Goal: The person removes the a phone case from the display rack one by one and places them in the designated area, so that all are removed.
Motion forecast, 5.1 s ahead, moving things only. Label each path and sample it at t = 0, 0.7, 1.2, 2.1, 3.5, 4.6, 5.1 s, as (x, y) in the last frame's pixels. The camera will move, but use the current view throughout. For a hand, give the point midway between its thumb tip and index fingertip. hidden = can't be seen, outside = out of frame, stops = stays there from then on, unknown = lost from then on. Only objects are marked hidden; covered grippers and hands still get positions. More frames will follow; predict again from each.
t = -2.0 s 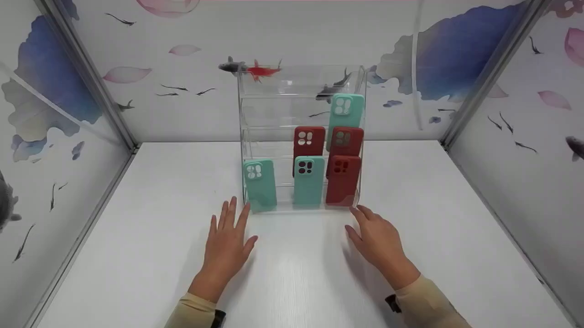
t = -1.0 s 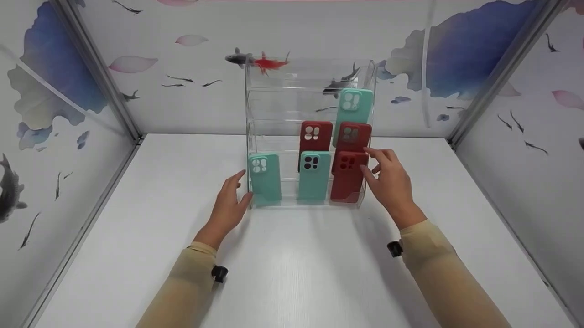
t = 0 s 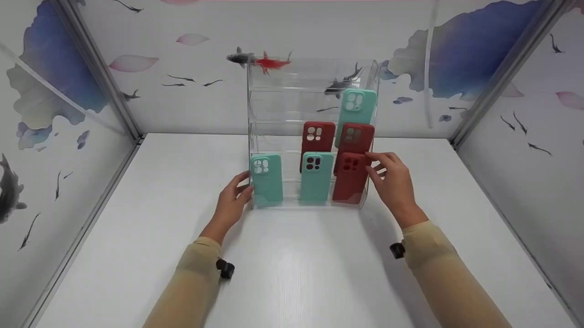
red phone case: (350, 178) (349, 181) (345, 174) (291, 211) (267, 257) stops
right hand: (370, 161) (369, 165) (362, 161) (311, 189) (281, 225) (282, 229) (291, 219)

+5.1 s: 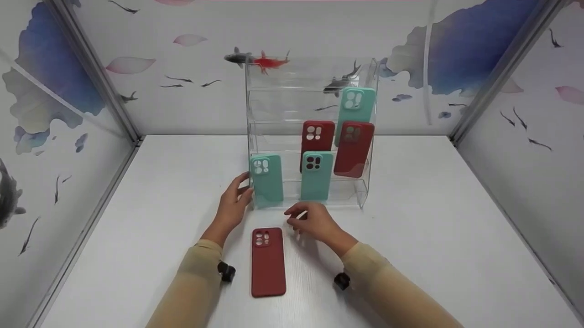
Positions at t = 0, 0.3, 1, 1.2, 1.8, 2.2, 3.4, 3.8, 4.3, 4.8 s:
mint green phone case: (316, 177) (316, 177) (316, 177) (316, 177) (316, 177) (316, 176) (315, 170) (308, 174) (300, 203) (300, 232)
right hand: (292, 219) (299, 214) (325, 170) (330, 164) (334, 156) (334, 158) (332, 157) (327, 158) (318, 178) (317, 202)

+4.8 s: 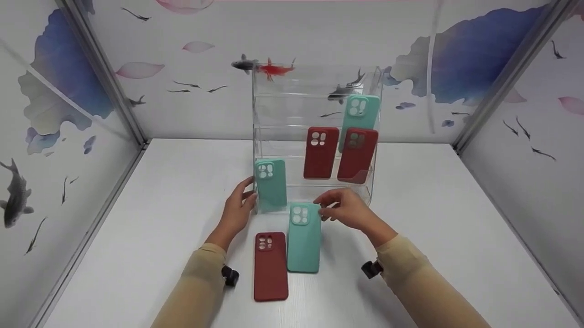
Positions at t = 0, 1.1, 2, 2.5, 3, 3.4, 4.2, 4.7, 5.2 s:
mint green phone case: (304, 237) (304, 260) stops
right hand: (321, 207) (315, 230) (314, 234) (314, 235) (312, 211) (302, 185) (287, 162) (286, 166) (291, 168)

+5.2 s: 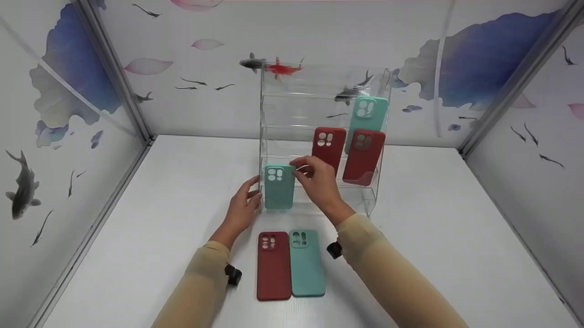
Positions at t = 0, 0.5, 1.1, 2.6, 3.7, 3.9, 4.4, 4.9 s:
mint green phone case: (279, 187) (289, 184) (307, 185) (337, 236) (338, 260) stops
right hand: (297, 168) (307, 167) (327, 166) (352, 207) (347, 230) stops

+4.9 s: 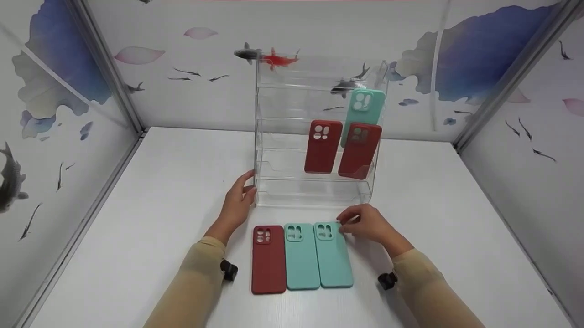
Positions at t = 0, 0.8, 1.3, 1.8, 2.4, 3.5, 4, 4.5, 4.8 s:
red phone case: (360, 150) (360, 150) (360, 150) (360, 152) (360, 153) (371, 134) (367, 172) (368, 207) (367, 221)
right hand: (343, 225) (366, 166) (384, 130) (382, 132) (382, 134) (401, 117) (390, 149) (387, 181) (384, 192)

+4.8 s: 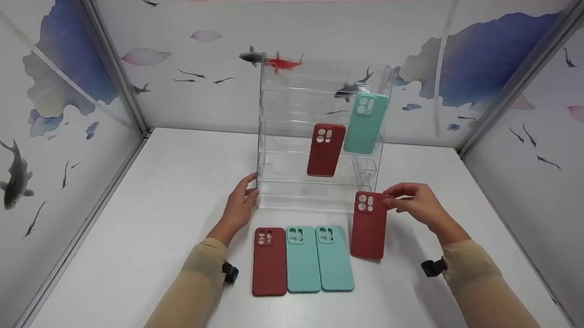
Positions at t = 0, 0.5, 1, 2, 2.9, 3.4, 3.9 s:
red phone case: (369, 225) (366, 240) (366, 251) (366, 258) stops
right hand: (386, 197) (380, 211) (376, 221) (374, 228) (373, 221) (367, 186) (358, 145)

